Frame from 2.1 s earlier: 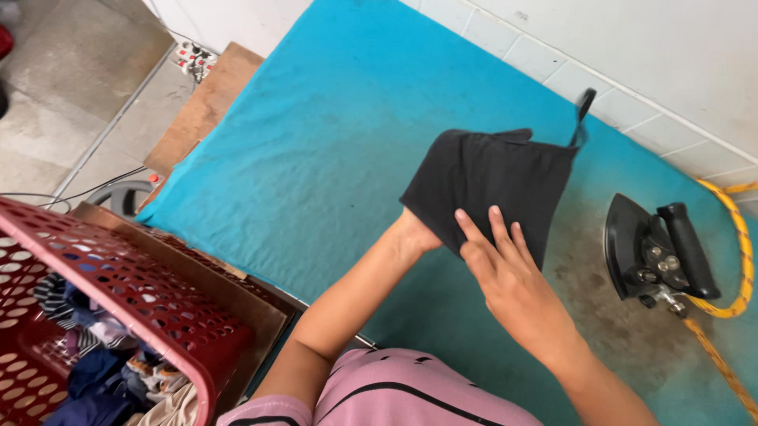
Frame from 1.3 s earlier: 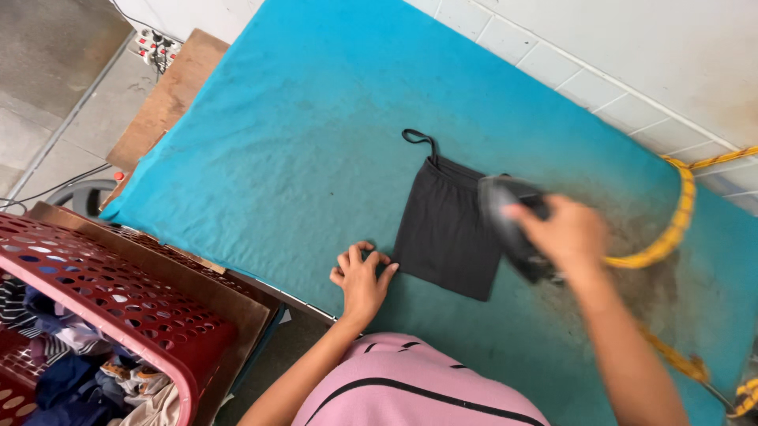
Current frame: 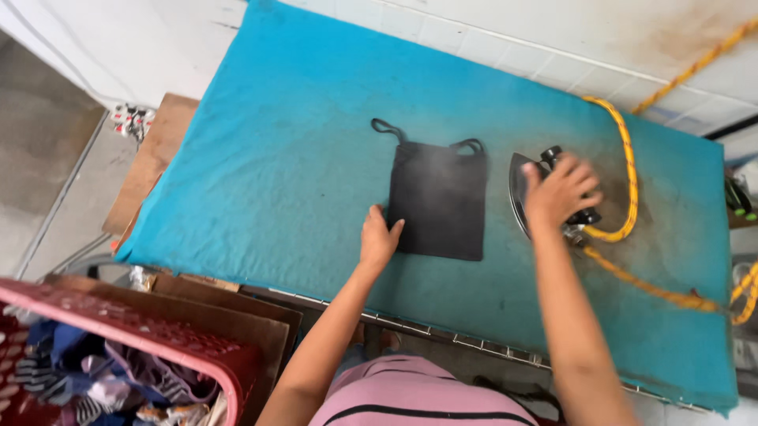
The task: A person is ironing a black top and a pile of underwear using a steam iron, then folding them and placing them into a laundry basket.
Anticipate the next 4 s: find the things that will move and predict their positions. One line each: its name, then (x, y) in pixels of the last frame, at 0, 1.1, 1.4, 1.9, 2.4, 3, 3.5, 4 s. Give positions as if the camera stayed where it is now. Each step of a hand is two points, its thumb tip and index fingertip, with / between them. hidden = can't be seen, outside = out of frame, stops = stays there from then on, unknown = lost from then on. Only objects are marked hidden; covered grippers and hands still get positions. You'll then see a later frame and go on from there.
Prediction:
black camisole top: (438, 199) outside outside hidden hidden hidden hidden hidden
black steam iron: (547, 199) (688, 291) (688, 291) (688, 291) hidden hidden hidden hidden
red plastic laundry basket: (118, 361) (118, 361) (118, 361) (118, 361) outside (127, 385) outside outside
pile of mixed underwear: (112, 379) (112, 379) (112, 379) (112, 379) (112, 379) (112, 379) outside outside
left hand: (403, 230)/(385, 217) outside outside outside outside outside outside outside
right hand: (524, 177)/(565, 176) outside outside outside outside outside outside outside/(11, 405)

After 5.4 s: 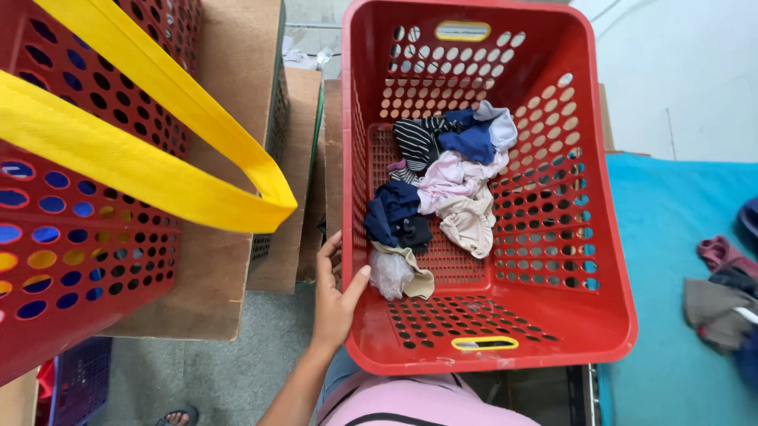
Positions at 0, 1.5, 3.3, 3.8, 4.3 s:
red plastic laundry basket: (480, 195) (489, 186) (464, 190) (451, 177) (451, 177)
pile of mixed underwear: (444, 189) (444, 189) (677, 203) outside (734, 254)
crumpled white plastic bag: (390, 273) (390, 273) (712, 330) outside (444, 270)
left hand: (368, 273)/(342, 238) (376, 268)/(349, 232) (401, 273)/(372, 237) (751, 382)/outside (436, 296)/(410, 231)
right hand: (669, 266)/(673, 229) (591, 239)/(589, 190) (716, 257)/(739, 221) outside (556, 239)/(553, 211)

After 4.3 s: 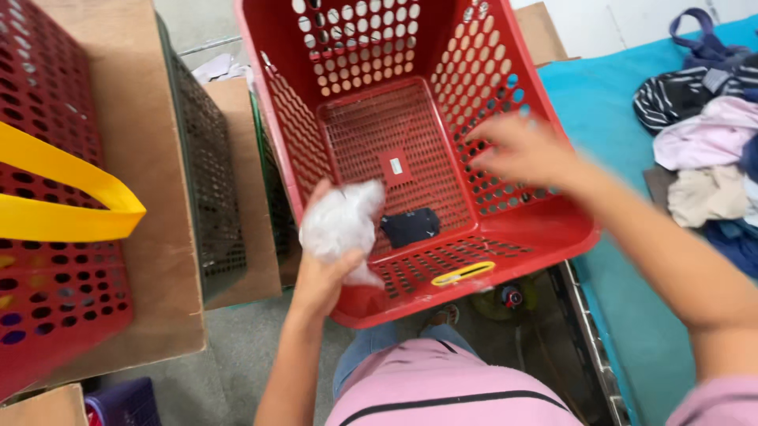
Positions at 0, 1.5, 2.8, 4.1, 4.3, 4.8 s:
crumpled white plastic bag: (341, 225) outside hidden hidden hidden hidden
left hand: (357, 254)/(329, 199) outside outside outside outside outside
right hand: (497, 170)/(491, 143) outside outside outside outside outside

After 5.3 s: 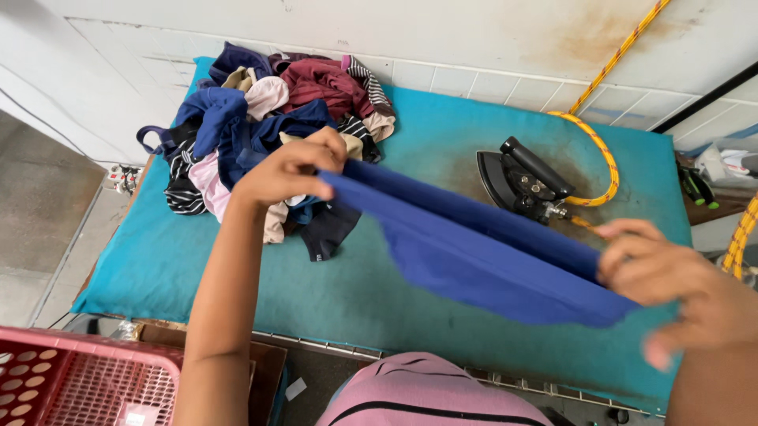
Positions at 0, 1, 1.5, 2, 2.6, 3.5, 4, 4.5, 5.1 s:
blue underwear: (480, 254) (467, 198) (447, 261) (434, 253) (351, 277) (343, 274) stops
black and white striped underwear: (359, 136) (359, 136) (359, 136) (359, 136) (359, 136) (413, 216) (433, 207) (420, 164) (509, 191)
left hand: (337, 199)/(338, 194) (355, 188)/(355, 195) (374, 244)/(368, 236) (447, 291)/(437, 258) (347, 273)/(337, 270) (405, 190)/(370, 179) (436, 187)/(417, 162) (343, 124)/(333, 74) (391, 153)/(405, 148)
right hand: (642, 364)/(637, 317) (574, 285)/(566, 254) (538, 281)/(533, 271) (468, 290)/(476, 267) (408, 277)/(408, 248) (516, 178)/(512, 173) (466, 218)/(473, 199) (524, 204)/(505, 194) (602, 204)/(615, 202)

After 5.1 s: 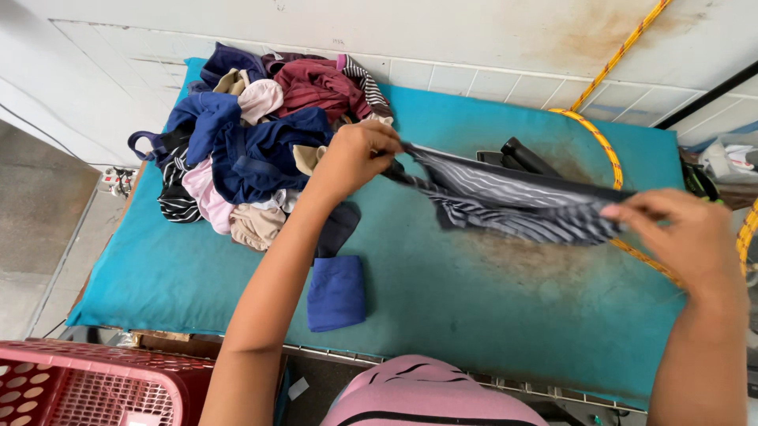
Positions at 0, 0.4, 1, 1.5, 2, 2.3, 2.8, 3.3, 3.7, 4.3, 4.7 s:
black and white striped underwear: (509, 201) (505, 181) (508, 219) (450, 232) (460, 258) (467, 276) (478, 274) (409, 279) (330, 290) stops
beige sock: (308, 159) (308, 159) (308, 159) (308, 159) (308, 159) (308, 159) (308, 159) (308, 159) (308, 159) (415, 281) (436, 242)
left hand: (388, 166)/(402, 160) (400, 189)/(378, 178) (422, 261)/(427, 248) (411, 311)/(414, 307) (417, 234)/(401, 215) (423, 274)/(427, 263) (452, 256)/(451, 246) (396, 270)/(396, 274) (323, 299)/(322, 288) (413, 276)/(396, 287) (322, 126)/(325, 111)
right hand: (606, 218)/(619, 216) (636, 201)/(640, 202) (560, 131)/(566, 101) (486, 330)/(494, 322) (470, 219)/(464, 200) (503, 250)/(495, 240) (471, 296)/(460, 291) (480, 281)/(451, 282) (346, 183)/(350, 158) (471, 294)/(471, 285) (510, 257)/(517, 253)

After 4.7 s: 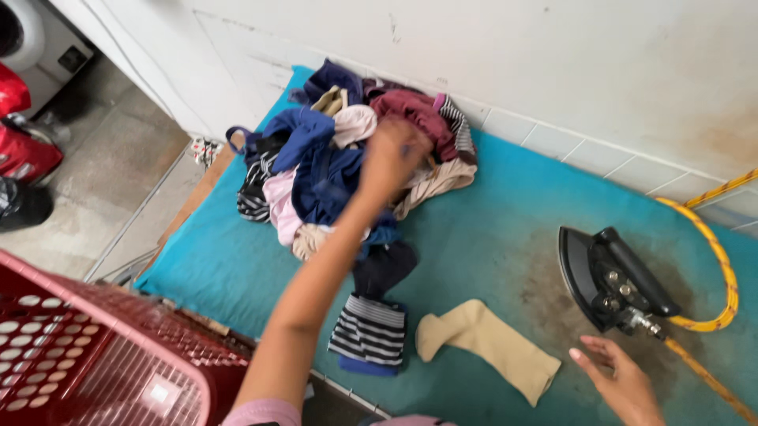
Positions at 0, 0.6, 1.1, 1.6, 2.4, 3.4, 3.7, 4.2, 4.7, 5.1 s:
black steam iron: (614, 280) (614, 280) (614, 280) (614, 280) (614, 280) (614, 280) (614, 280) (588, 295) (533, 364) (625, 343)
beige sock: (488, 342) (488, 342) (488, 342) (488, 342) (488, 342) (488, 342) (488, 342) (488, 342) (488, 342) (540, 394)
beige sock: (332, 101) (474, 26) (543, 274) (503, 326) (536, 302) (517, 353) (513, 355) (490, 363) (490, 363) (540, 387)
left hand: (407, 164)/(414, 151) (469, 40)/(456, 19) (549, 258)/(546, 198) (471, 298)/(466, 272) (452, 297)/(452, 285) (485, 366)/(496, 339) (481, 362)/(494, 338) (424, 355)/(431, 337) (429, 345)/(421, 328) (540, 396)/(526, 378)
right hand: (573, 354)/(581, 350) (555, 292)/(573, 254) (572, 344)/(556, 294) (564, 398)/(558, 367) (590, 343)/(595, 339) (536, 374)/(562, 355) (538, 375)/(568, 361) (565, 276)/(596, 278) (514, 340)/(547, 341) (620, 306)/(648, 333)

